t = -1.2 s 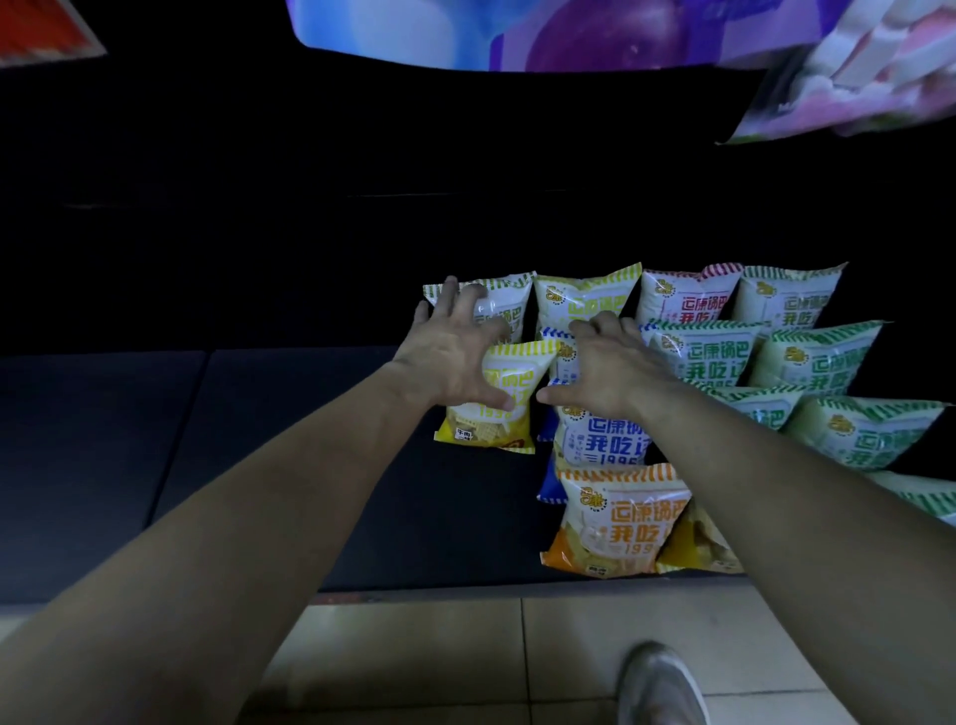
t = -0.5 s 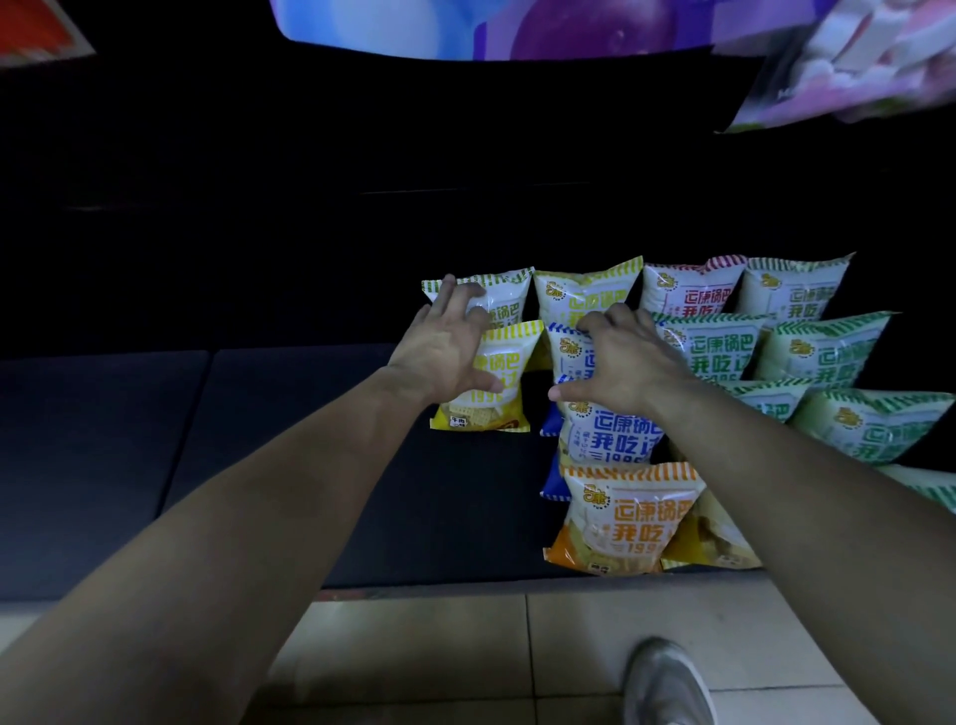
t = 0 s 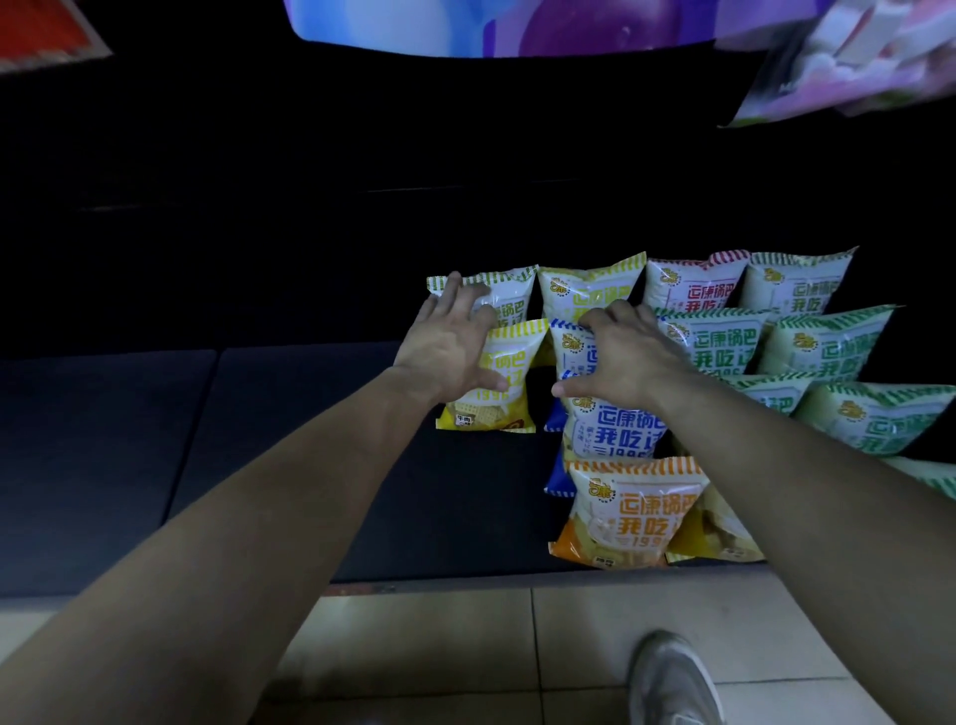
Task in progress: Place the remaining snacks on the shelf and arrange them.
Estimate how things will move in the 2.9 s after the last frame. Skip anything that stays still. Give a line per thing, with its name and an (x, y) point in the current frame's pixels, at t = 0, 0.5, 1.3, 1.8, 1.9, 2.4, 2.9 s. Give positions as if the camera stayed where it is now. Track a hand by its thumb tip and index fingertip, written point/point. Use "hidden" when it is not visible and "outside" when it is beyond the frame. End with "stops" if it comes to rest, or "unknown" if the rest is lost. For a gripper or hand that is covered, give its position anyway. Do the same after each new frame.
green and white snack bag: (929, 478) (929, 478) (929, 478) (887, 515) (871, 510) (830, 498) (834, 495)
left hand: (507, 379)/(491, 314) (599, 400)/(572, 313) (662, 539)/(653, 450) (800, 557)/(788, 426) (821, 558)/(813, 425) (776, 529)/(777, 442) (781, 533)/(785, 443)
right hand: (553, 388)/(583, 313) (651, 404)/(673, 333) (788, 514)/(747, 443) (897, 550)/(921, 426) (921, 577)/(938, 456) (886, 536)/(879, 445) (883, 532)/(885, 443)

